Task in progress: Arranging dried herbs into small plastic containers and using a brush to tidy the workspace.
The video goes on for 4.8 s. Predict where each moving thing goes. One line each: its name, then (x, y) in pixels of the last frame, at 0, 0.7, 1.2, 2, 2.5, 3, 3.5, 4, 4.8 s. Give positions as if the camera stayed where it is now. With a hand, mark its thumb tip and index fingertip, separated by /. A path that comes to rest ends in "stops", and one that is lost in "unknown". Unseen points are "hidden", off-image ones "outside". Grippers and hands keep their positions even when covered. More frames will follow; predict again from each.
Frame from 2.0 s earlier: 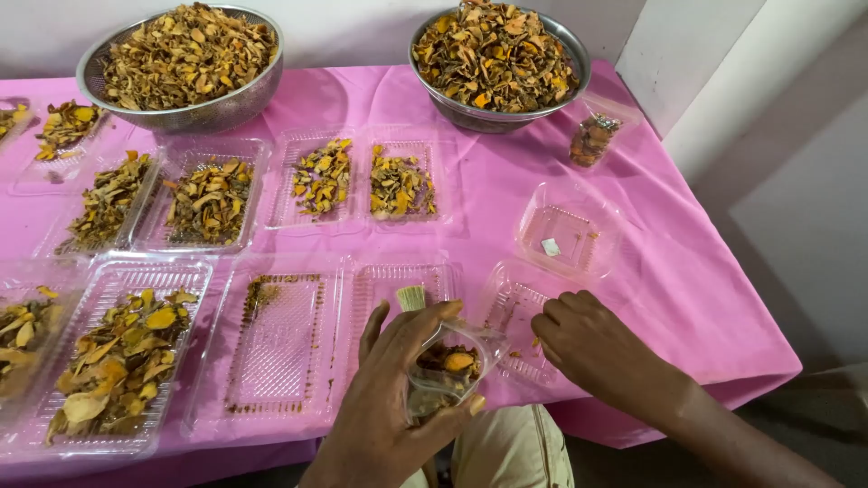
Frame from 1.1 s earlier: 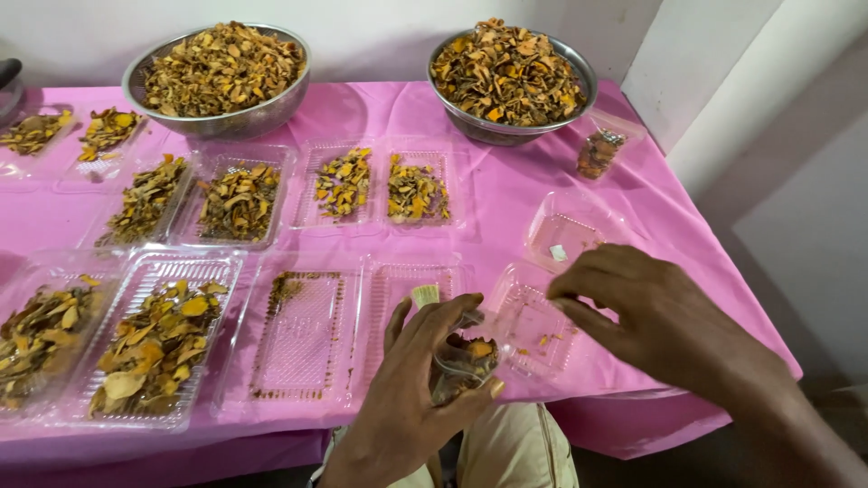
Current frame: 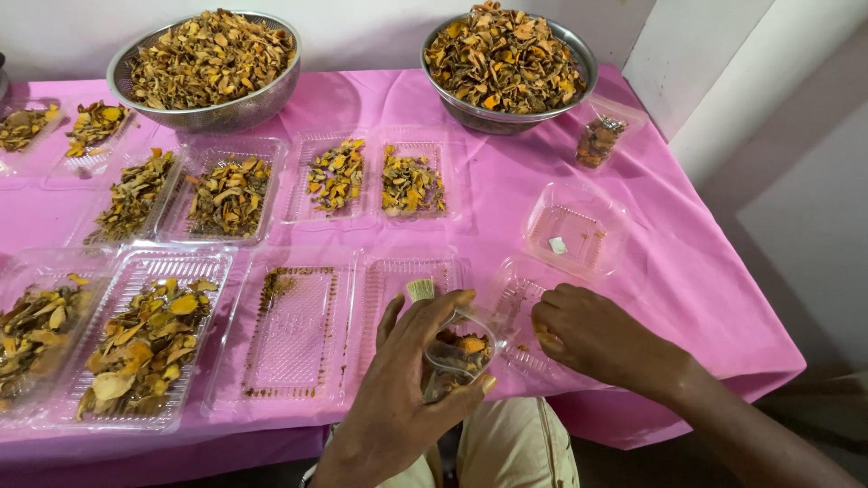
clear zip bag of dried herbs: (458, 357) (466, 372) (442, 368) (451, 368) (450, 367) (441, 367) (445, 370) (449, 372) (452, 374)
small clear clamshell container: (556, 272) (556, 272) (556, 272) (556, 272) (556, 272) (557, 280) (559, 286) (570, 287) (564, 280)
left hand: (486, 384)/(470, 294) (500, 394)/(488, 311) (476, 391)/(456, 300) (482, 394)/(465, 303) (478, 397)/(462, 303) (470, 396)/(457, 304) (471, 401)/(459, 308) (476, 402)/(462, 310) (480, 405)/(467, 310)
right hand: (539, 334)/(546, 342) (500, 350)/(495, 349) (505, 329)/(504, 318) (521, 314)/(521, 310) (555, 316)/(565, 302) (575, 318)/(601, 337) (574, 344)/(595, 336) (585, 326)/(598, 338) (581, 318)/(590, 324)

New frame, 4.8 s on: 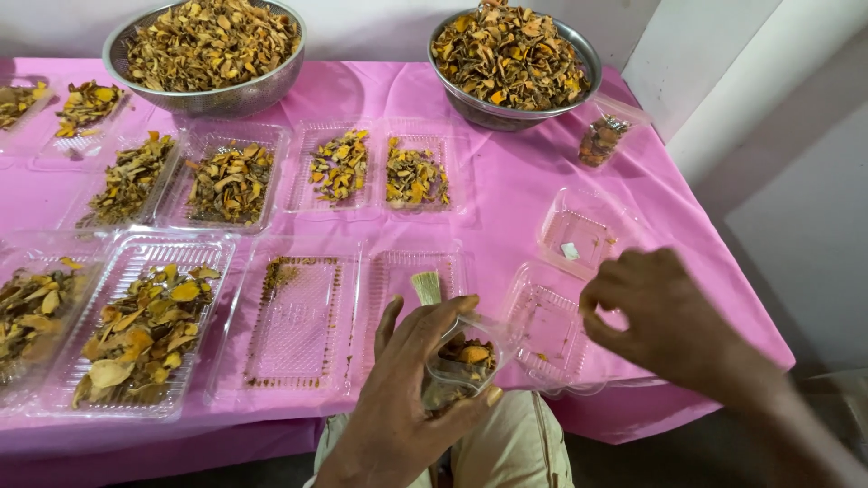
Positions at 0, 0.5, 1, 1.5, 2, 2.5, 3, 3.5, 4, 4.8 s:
clear zip bag of dried herbs: (464, 365) (469, 377) (458, 379) (475, 379) (465, 467) outside outside outside outside outside
left hand: (493, 396)/(479, 302) (493, 412)/(482, 313) (480, 417)/(467, 318) (492, 415)/(480, 314) outside/(503, 375) outside outside outside outside outside
right hand: (585, 312)/(594, 319) (501, 359)/(505, 346) (540, 362)/(542, 353) (554, 336)/(560, 331) outside/(504, 448) outside outside outside outside outside

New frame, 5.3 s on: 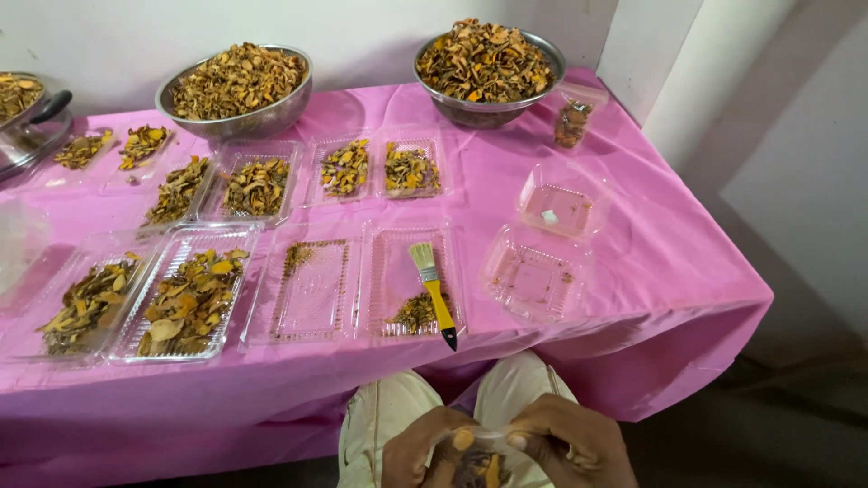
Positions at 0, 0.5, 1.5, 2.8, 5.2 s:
clear zip bag of dried herbs: (484, 462) (483, 459) (537, 393) (654, 302) (616, 131)
small clear clamshell container: (548, 239) (548, 239) (548, 239) (548, 239) (582, 255)
left hand: (464, 437)/(485, 429) (402, 418)/(420, 439) (474, 414)/(467, 415) (477, 438)/(484, 399) unknown
right hand: (518, 433)/(507, 425) (520, 434)/(509, 413) (635, 363)/(628, 357) (768, 284)/(755, 285) (628, 286)/(636, 271)

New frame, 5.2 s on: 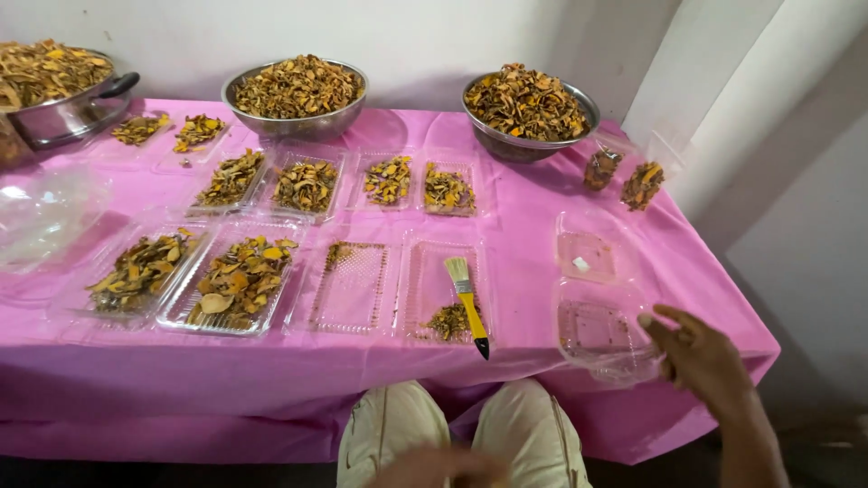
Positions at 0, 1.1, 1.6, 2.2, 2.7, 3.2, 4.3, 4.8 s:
small clear clamshell container: (599, 291) (457, 149) (346, 230) (511, 115) (577, 255) stops
yellow-handled paintbrush: (468, 302) (468, 302) (468, 302) (468, 302) (468, 302) (468, 302) (494, 361) (561, 317)
large clear clamshell with herb crumbs: (399, 287) (399, 287) (399, 287) (399, 287) (399, 287) (399, 287) (417, 339) (400, 410)
right hand: (648, 324)/(653, 311) (536, 238)/(536, 213) (465, 250)/(469, 238) (594, 196)/(595, 176) (639, 281)/(651, 267) (477, 315)/(488, 283) (513, 398)/(513, 349) (591, 358)/(585, 317)

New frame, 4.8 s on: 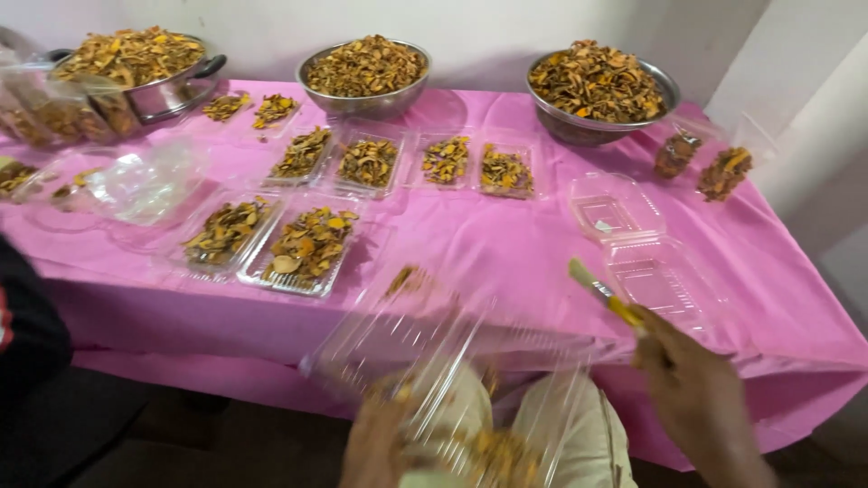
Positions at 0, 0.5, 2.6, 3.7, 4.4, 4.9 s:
yellow-handled paintbrush: (613, 302) (603, 315) (372, 206) (492, 209) (553, 224) (579, 231)
large clear clamshell with herb crumbs: (441, 380) (423, 439) outside outside outside hidden
clear clamshell with large dried herb slices: (267, 239) (267, 239) (274, 239) (388, 249) (443, 256) (462, 264)
clear clamshell with dried herb pieces: hidden hidden (267, 236) (288, 244) (332, 255) (336, 262)
left hand: (407, 399)/(414, 382) (412, 471)/(399, 448) outside outside outside/(74, 475) unknown
right hand: (642, 347)/(639, 306) (626, 360)/(623, 325) (356, 226)/(366, 240) (478, 234)/(476, 244) (531, 245)/(531, 252) (555, 253)/(555, 256)

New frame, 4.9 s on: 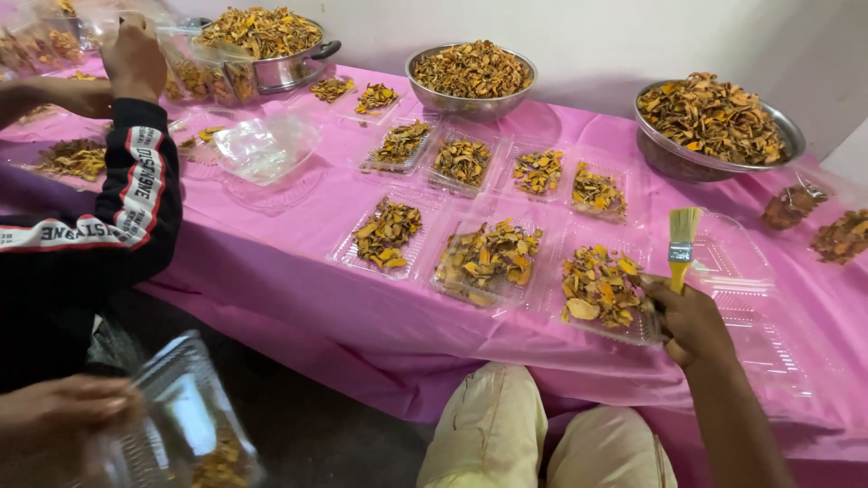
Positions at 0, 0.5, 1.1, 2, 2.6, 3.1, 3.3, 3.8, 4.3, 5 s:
yellow-handled paintbrush: (679, 264) (702, 277) (711, 289) (748, 262) (810, 329) (808, 315) (805, 309) (842, 319) (690, 321) (707, 304)
clear clamshell with large dried herb slices: (548, 275) (569, 282) (581, 297) (572, 271) stops
clear clamshell with dried herb pieces: (427, 249) (427, 249) (407, 241) (392, 230) stops
right hand: (647, 282)/(643, 285) (674, 297)/(667, 308) (681, 309)/(672, 323) (743, 282)/(738, 281) (792, 337)/(791, 350) (781, 325)/(781, 337) (784, 310)/(784, 352) (828, 353)/(814, 344) (700, 351)/(708, 315) (724, 338)/(718, 325)

